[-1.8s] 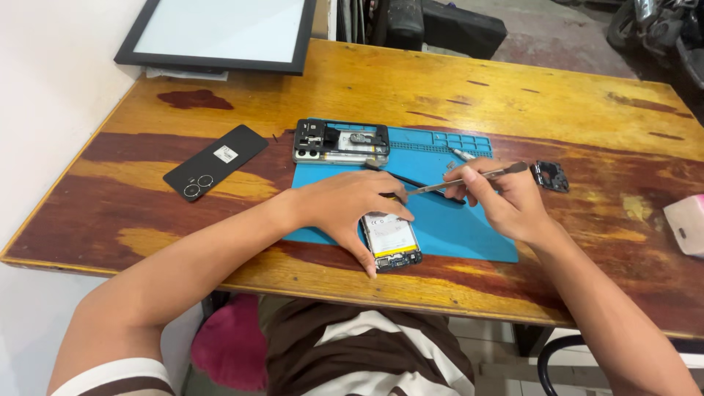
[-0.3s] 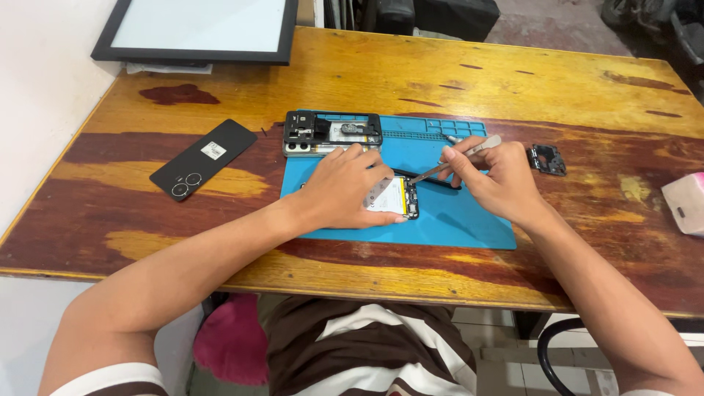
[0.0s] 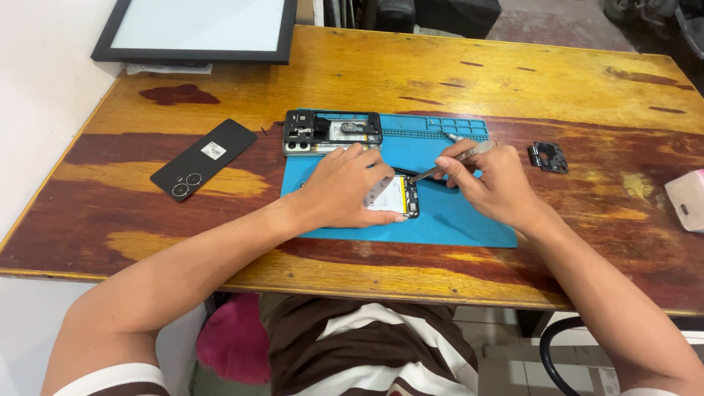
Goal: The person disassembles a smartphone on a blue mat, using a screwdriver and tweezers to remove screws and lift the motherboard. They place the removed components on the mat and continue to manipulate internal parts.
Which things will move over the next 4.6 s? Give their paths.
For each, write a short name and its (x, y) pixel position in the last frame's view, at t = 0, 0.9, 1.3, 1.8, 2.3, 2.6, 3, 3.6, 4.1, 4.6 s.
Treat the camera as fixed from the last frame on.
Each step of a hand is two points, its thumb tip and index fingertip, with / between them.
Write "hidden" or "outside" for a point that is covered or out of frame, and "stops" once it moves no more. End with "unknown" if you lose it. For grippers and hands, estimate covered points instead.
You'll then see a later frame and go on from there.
opened smartphone with exposed battery: (372, 196) (335, 205) (337, 217) (336, 219) (346, 208) (344, 197) (347, 187) (362, 188) (365, 184) (389, 188)
metal pry tool: (453, 161) (388, 174) (385, 190) (408, 174) (421, 180) hidden hidden hidden hidden (482, 135)
black cleaning brush: (420, 177) (420, 177) (420, 177) (420, 177) (366, 200) (370, 182) (392, 168) (417, 168) (417, 163) (457, 142)
left hand: (403, 224)/(390, 178) (352, 224)/(349, 195) (354, 234)/(357, 206) (354, 233)/(362, 211) (363, 223)/(366, 201) (354, 220)/(366, 191) (351, 222)/(369, 180) (367, 223)/(384, 179) (369, 218)/(384, 176) (392, 225)/(407, 181)
right hand: (445, 160)/(447, 166) (384, 157)/(376, 172) (381, 173)/(373, 186) (394, 167)/(391, 174) (378, 191)/(384, 187) (386, 182)/(390, 176) (415, 172)/(421, 168) (431, 160)/(432, 165) (426, 159)/(434, 155) (466, 133)/(471, 136)

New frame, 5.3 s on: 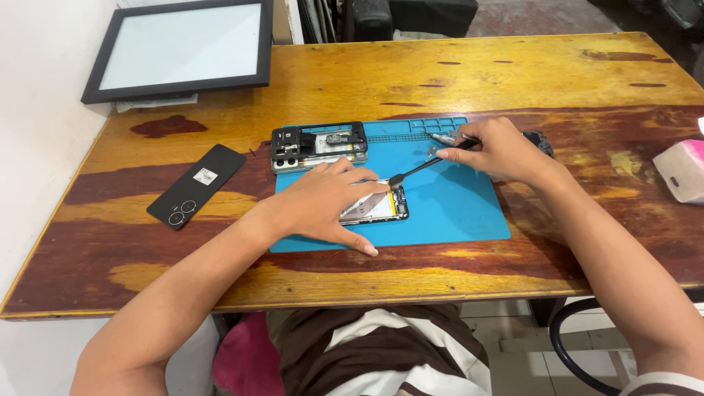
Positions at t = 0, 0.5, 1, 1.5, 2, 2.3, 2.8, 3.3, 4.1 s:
opened smartphone with exposed battery: (356, 206) (376, 204) (379, 203) (377, 202) (377, 202) (379, 200) (372, 205) (365, 215) (381, 199)
black cleaning brush: (436, 160) (459, 158) (463, 155) (460, 156) (461, 156) (464, 155) (461, 151) (446, 151) (448, 154)
left hand: (368, 259)/(383, 189) (390, 261)/(404, 187) (393, 261)/(405, 186) (394, 258)/(406, 186) (396, 259)/(409, 185) (396, 261)/(410, 185) (388, 266)/(404, 187) (393, 274)/(405, 191) (404, 250)/(412, 181)
right hand: (424, 156)/(447, 149) (452, 157)/(475, 150) (457, 153)/(484, 152) (455, 153)/(480, 155) (456, 152)/(487, 158) (457, 154)/(488, 159) (463, 144)/(489, 156) (458, 155)/(475, 151) (460, 166)/(472, 160)

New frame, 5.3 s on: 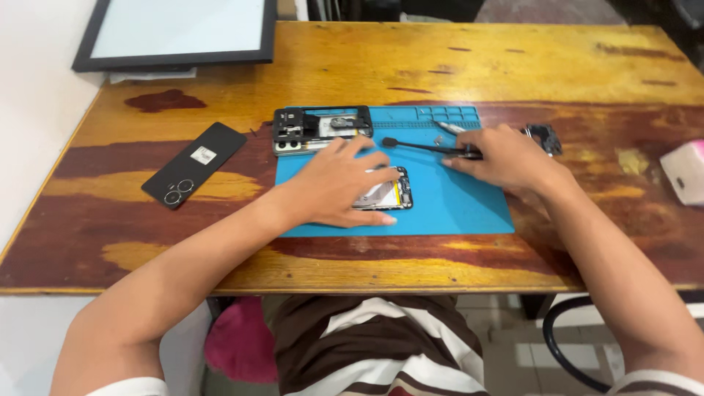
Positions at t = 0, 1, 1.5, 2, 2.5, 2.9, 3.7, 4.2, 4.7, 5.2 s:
metal pry tool: hidden (466, 156) (461, 158) (464, 158) (465, 158) (468, 160) (462, 167) (455, 169) stops
black cleaning brush: (432, 148) (427, 157) stops
left hand: (390, 226)/(393, 176) (380, 211)/(394, 170) (385, 209)/(384, 174) (390, 212)/(392, 174) (384, 221)/(393, 172) (389, 209)/(395, 171) (385, 208)/(399, 172) stops
right hand: (441, 166)/(454, 151) (435, 167)/(443, 149) (431, 167)/(438, 151) (435, 171)/(443, 158) (437, 168)/(446, 154) (443, 167)/(451, 149) (436, 178)/(445, 161) (431, 180)/(438, 163) stops

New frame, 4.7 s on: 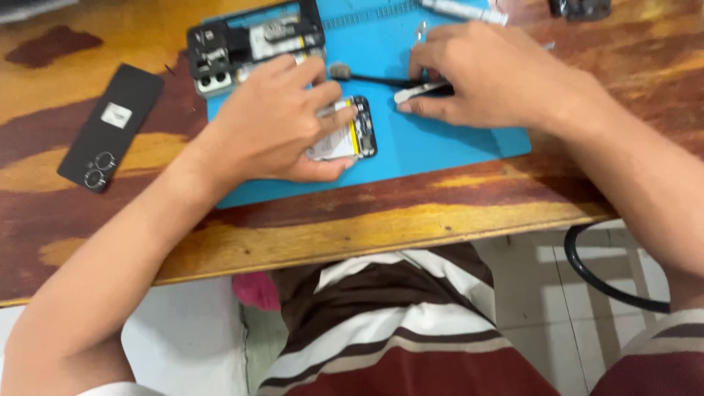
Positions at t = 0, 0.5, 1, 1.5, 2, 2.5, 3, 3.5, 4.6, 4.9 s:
opened smartphone with exposed battery: (319, 137) (314, 138) (311, 139) (319, 137) (309, 145) (300, 143) (307, 142) (349, 140) stops
metal pry tool: (445, 85) (452, 79) (451, 81) (453, 88) (453, 89) (452, 83) (469, 69) (463, 57) (447, 44) hidden
black phone midframe: (255, 38) (255, 38) (255, 38) (255, 38) (255, 38) (242, 37) (222, 54) stops
left hand: (343, 163)/(344, 112) (345, 164)/(348, 105) (347, 166)/(353, 112) (350, 167)/(368, 110) (342, 192)/(354, 111) (302, 198)/(305, 56) (265, 191)/(254, 114) (319, 182)/(295, 112) (261, 101)/(270, 71) (298, 93)/(293, 82)
right hand: (406, 111)/(419, 78) (410, 108)/(422, 77) (413, 107)/(424, 77) (413, 116)/(421, 78) (419, 116)/(421, 83) (429, 105)/(425, 80) (439, 92)/(435, 67) (436, 69)/(431, 53) (419, 54)/(415, 42) (398, 109)/(394, 74)

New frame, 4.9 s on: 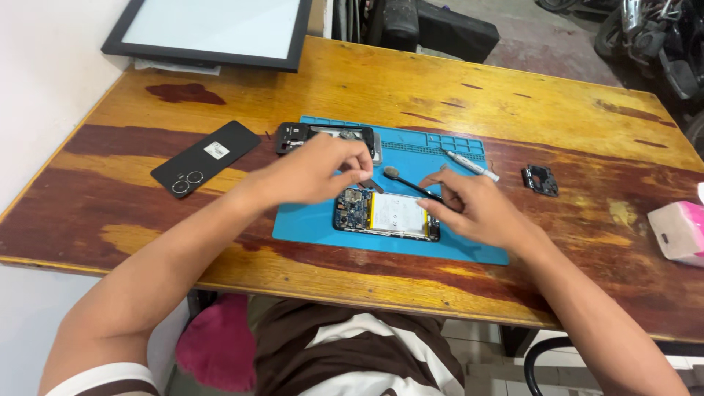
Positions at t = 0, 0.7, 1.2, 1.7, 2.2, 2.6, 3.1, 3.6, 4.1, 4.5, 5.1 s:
left hand: (368, 175)/(366, 169) (409, 201)/(400, 198) (413, 207)/(406, 209) (390, 243)/(407, 191) (373, 242)/(393, 195) (375, 243)/(396, 195) (374, 244)/(394, 196) (375, 245)/(396, 196) (376, 245)/(397, 196) (376, 245)/(397, 196) (402, 285)/(424, 245)
right hand: (422, 205)/(423, 185) (407, 227)/(415, 167) (410, 216)/(421, 167) (442, 228)/(438, 191) (429, 239)/(421, 202) (423, 246)/(420, 207) (428, 245)/(429, 215) (429, 247)/(437, 220) (430, 249)/(429, 215) (430, 248)/(429, 216) (441, 256)/(435, 213)

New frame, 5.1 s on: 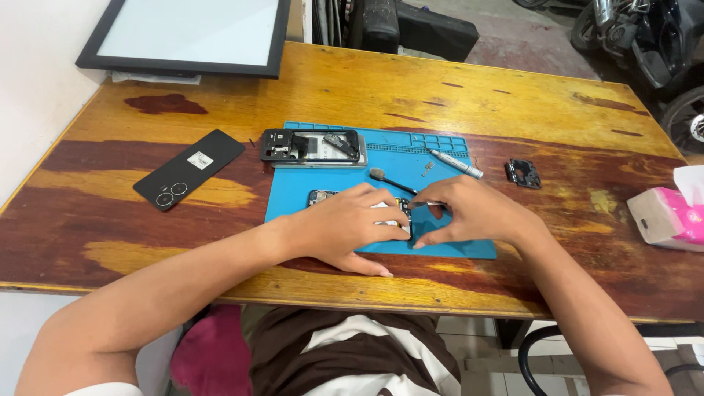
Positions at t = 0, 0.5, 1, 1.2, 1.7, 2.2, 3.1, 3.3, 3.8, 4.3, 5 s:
metal pry tool: (439, 204) (441, 207) (448, 222) (449, 221) (448, 229) (433, 253) (444, 229) (444, 219) (456, 171) (443, 166) (439, 163)
left hand: (384, 280)/(403, 240) (387, 275)/(404, 235) (390, 275)/(404, 233) (393, 276)/(403, 236) (395, 269)/(408, 233) (395, 266)/(404, 236) (389, 256)/(400, 221) (370, 248)/(387, 192) (362, 241)/(364, 191) stops
right hand: (421, 250)/(414, 210) (424, 251)/(420, 214) (428, 262)/(417, 238) (426, 262)/(425, 238) (424, 271)/(420, 242) (416, 277)/(422, 244) (425, 262)/(428, 239) (423, 236)/(425, 224) (446, 171)/(437, 165) (436, 154)/(428, 163) (435, 142)/(421, 159)

